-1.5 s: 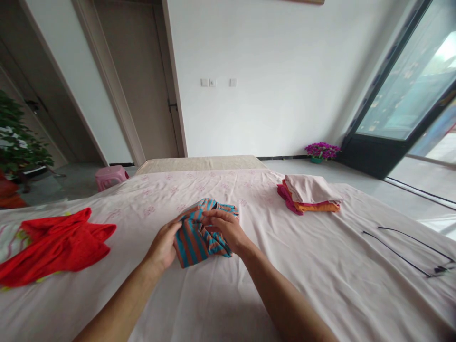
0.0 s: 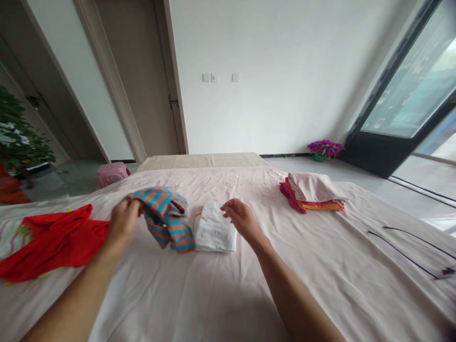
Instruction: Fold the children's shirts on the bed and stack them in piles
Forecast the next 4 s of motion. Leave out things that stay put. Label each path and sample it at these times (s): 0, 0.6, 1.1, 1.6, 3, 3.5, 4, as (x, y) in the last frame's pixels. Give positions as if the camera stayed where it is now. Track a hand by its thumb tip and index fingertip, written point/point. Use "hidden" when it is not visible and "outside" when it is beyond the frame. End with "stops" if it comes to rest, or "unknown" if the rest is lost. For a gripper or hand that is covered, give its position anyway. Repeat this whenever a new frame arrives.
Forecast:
teal and orange striped shirt: (165, 215) (55, 226) (55, 226) (55, 226) (55, 226) (55, 226) hidden
white printed shirt: (215, 230) (212, 225) (194, 227) (195, 227) (202, 250) hidden hidden
white shirt with orange trim: hidden hidden (230, 237) (230, 237) (230, 237) (230, 237) (213, 227)
left hand: (141, 200)/(145, 200) (168, 229)/(167, 223) (177, 225)/(181, 215) (193, 244)/(194, 247) (205, 242)/(204, 213) unknown
right hand: (226, 209)/(224, 210) (226, 218)/(222, 207) (220, 219)/(215, 209) (211, 235)/(203, 230) (222, 205)/(221, 208) (225, 219)/(221, 213) (231, 220)/(230, 218)

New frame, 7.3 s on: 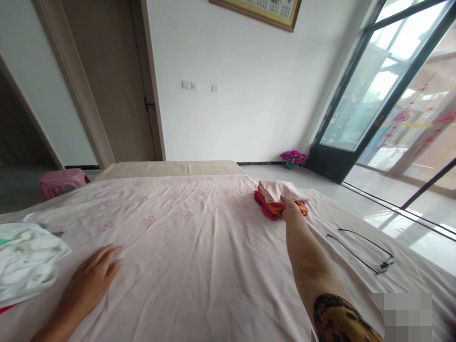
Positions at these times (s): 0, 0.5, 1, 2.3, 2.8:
stack of folded orange and magenta shirts: hidden (276, 202) (214, 198) (193, 278) (193, 278)
pale pink shirt: hidden (281, 189) (233, 179) (204, 226) (206, 227)
left hand: (119, 260)/(121, 248) (119, 260)/(121, 248) (117, 258)/(120, 247) (117, 254)/(121, 244) (201, 240)/(202, 225)

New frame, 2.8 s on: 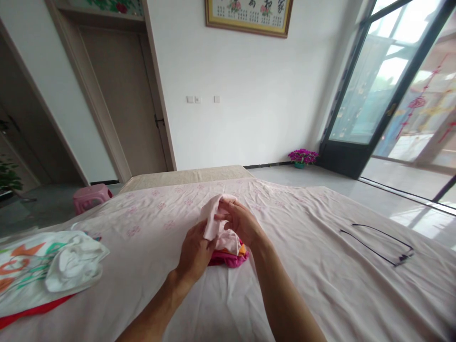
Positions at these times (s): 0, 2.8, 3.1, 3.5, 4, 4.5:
pale pink shirt: (221, 220) hidden outside stops
bright pink-red shirt: hidden (218, 226) (208, 228) (183, 247) (187, 240) (184, 249)
right hand: (228, 205)/(223, 204) (233, 225)/(235, 223) (210, 223)/(204, 221) (218, 234)/(212, 224) (215, 231)/(211, 235) (226, 246)/(220, 249)

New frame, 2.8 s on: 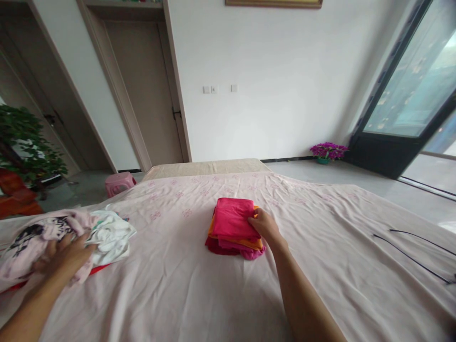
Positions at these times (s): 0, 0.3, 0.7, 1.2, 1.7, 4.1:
bright pink-red shirt: (234, 219) (227, 219) (201, 235) (205, 229) (203, 237) hidden
right hand: (250, 218)/(252, 216) (229, 215)/(222, 212) (235, 226)/(229, 216) (233, 223)/(229, 227) (245, 239)/(239, 241) (239, 219)/(236, 220)

